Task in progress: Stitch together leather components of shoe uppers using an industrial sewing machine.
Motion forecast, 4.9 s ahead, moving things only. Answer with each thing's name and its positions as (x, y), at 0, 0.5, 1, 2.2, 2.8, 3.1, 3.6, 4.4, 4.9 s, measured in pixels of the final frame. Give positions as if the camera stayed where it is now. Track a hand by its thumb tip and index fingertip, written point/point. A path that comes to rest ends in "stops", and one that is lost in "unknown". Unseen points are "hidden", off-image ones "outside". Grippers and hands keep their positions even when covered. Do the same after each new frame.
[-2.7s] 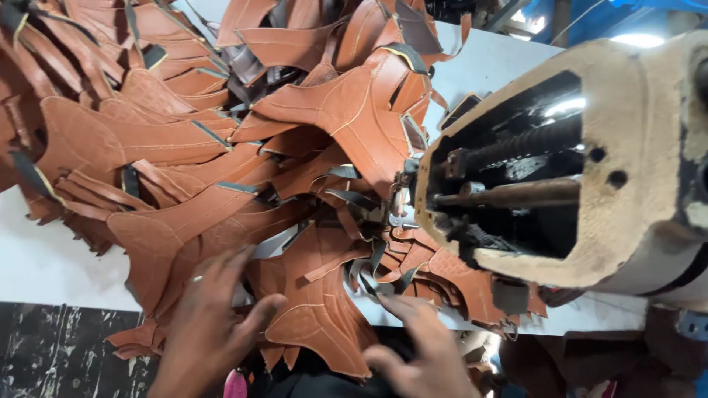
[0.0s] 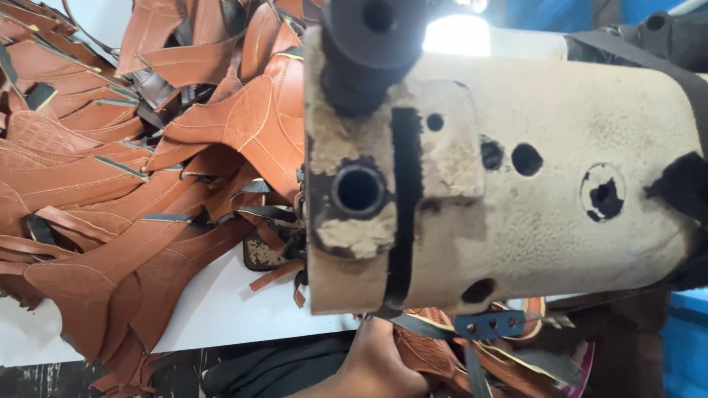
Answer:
stack of brown leather uppers: (454, 356) (479, 349) hidden hidden hidden hidden hidden hidden hidden
bundle of brown leather uppers with straps: (105, 276) (105, 276) (105, 276) (105, 276) (81, 296) (109, 296) (146, 337) (152, 336) (157, 354)
left hand: (438, 382)/(423, 308) (468, 345)/(467, 330) (412, 311)/(408, 278) (440, 316)/(427, 303) (48, 314)/outside (58, 314)/(51, 324) (56, 328)/outside (107, 372)/(93, 361) (154, 395)/(153, 353)

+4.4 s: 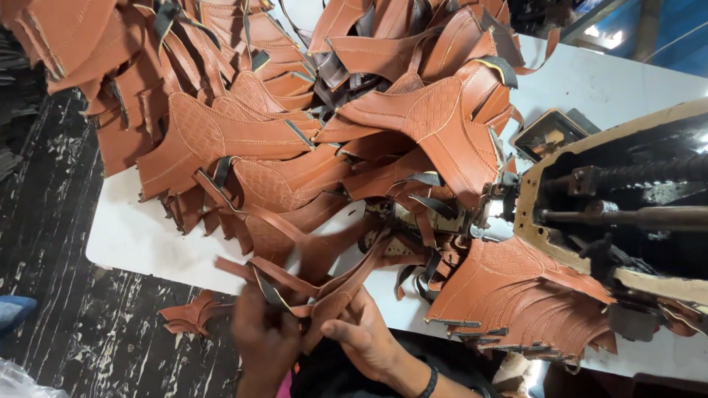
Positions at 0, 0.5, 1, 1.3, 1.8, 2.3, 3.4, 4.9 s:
bundle of brown leather uppers with straps: (326, 282) (325, 298) (342, 282) (344, 288) (374, 288) (372, 281) (374, 285) (379, 286)
left hand: (292, 302)/(287, 289) (327, 334)/(326, 297) (321, 300)/(320, 299) (328, 309)/(329, 298) (290, 267)/(249, 245) (299, 236)/(256, 214) (243, 253)/(206, 223) (259, 192)/(235, 175)
right hand: (324, 325)/(324, 285) (325, 350)/(343, 265) (332, 327)/(358, 273) (342, 322)/(366, 272) (347, 333)/(360, 285) (340, 328)/(351, 281) (374, 347)/(359, 287) (389, 346)/(359, 294)

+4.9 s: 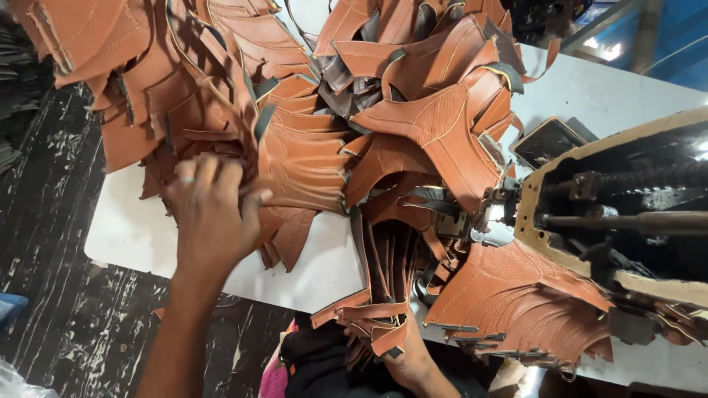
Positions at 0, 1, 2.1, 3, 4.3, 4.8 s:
bundle of brown leather uppers with straps: (382, 287) (390, 306) (392, 314) (339, 297) (498, 352) (629, 378)
left hand: (265, 192)/(241, 174) (306, 213)/(244, 160) (278, 284)/(225, 263) (325, 362)/(322, 337) outside outside/(591, 337)
right hand: (393, 347)/(361, 295) (387, 344)/(362, 310) (392, 352)/(371, 318) (343, 357)/(379, 285) (556, 379)/(520, 342) unknown

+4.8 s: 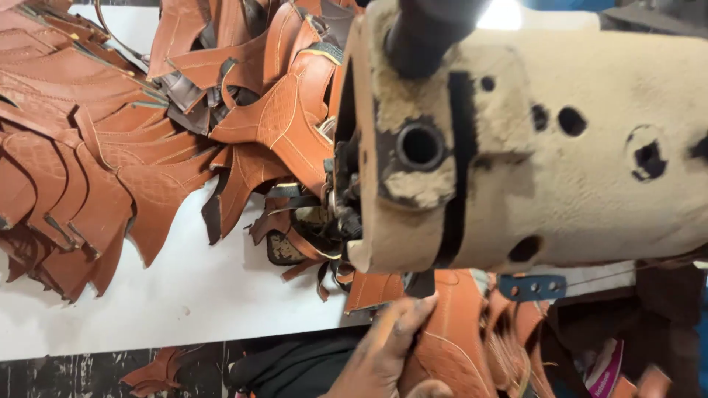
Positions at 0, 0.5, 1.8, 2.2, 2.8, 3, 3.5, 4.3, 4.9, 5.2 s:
bundle of brown leather uppers with straps: (459, 337) (448, 361) hidden hidden hidden hidden hidden hidden hidden hidden
brown leather shoe upper: hidden hidden hidden (133, 210) (133, 216) (133, 220) (83, 287) (150, 272) (228, 332) (305, 332)
left hand: (443, 383)/(430, 305) outside/(434, 373) (378, 287)/(356, 262) (167, 223)/(111, 206) (160, 239)/(111, 222) (140, 255)/(125, 239) (65, 338)/(64, 325) (184, 290)/(122, 258) (284, 355)/(302, 341) (286, 306)/(295, 273)

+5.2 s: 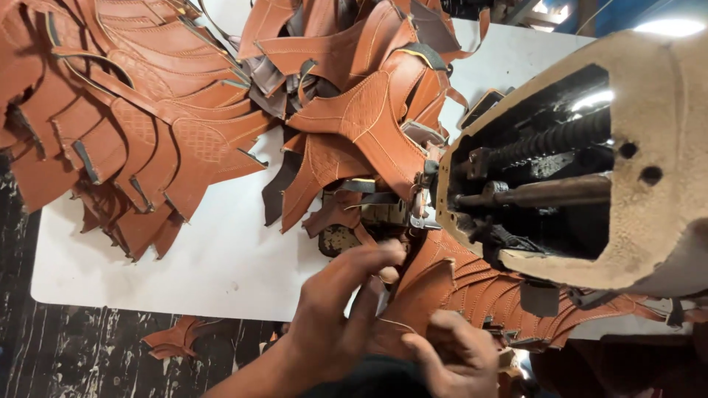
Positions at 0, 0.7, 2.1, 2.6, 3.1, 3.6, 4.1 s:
brown leather shoe upper: (412, 307) (362, 261) (343, 199) (343, 199) (343, 199) (343, 199) hidden
brown leather shoe upper: hidden (430, 261) (447, 285) (377, 281) (372, 277) (363, 261) (356, 191)
left hand: (379, 280)/(391, 251) (389, 216)/(383, 221) (426, 256)/(419, 240) (400, 227)/(382, 211) (394, 218)/(370, 199) (384, 209)/(376, 185) (397, 178)/(386, 153)
right hand: (411, 339)/(427, 324) (349, 321)/(338, 309) (494, 300)/(493, 306) (370, 331)/(363, 323) (367, 329)/(356, 315) (362, 309)/(351, 297) (431, 263)/(472, 253)

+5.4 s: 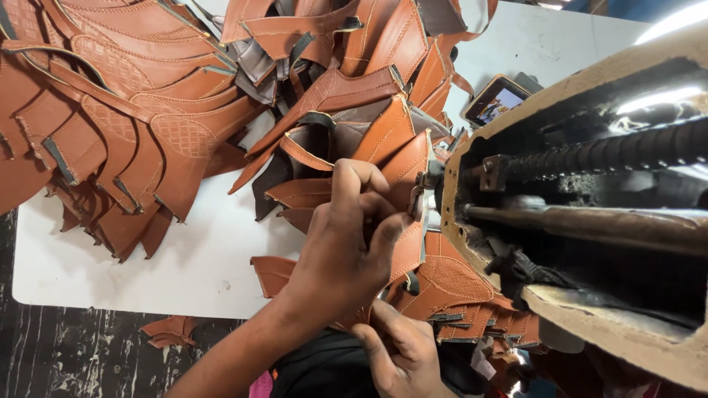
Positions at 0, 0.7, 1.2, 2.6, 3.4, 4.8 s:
brown leather shoe upper: (371, 265) (368, 223) (372, 161) (367, 146) stops
brown leather shoe upper: (448, 276) (448, 276) (446, 296) (367, 240) (371, 217) (403, 184)
brown leather shoe upper: hidden hidden hidden (463, 282) (485, 318) (413, 278)
left hand: (399, 216)/(374, 189) (415, 175)/(400, 168) (400, 220)/(369, 157) (416, 181)/(389, 165) (421, 269)/(402, 276) (419, 227)/(427, 204)
right hand: (358, 325)/(356, 295) (380, 303)/(385, 274) (466, 305)/(489, 300) (356, 294)/(370, 291) (513, 296)/(536, 300) (374, 330)/(380, 312)

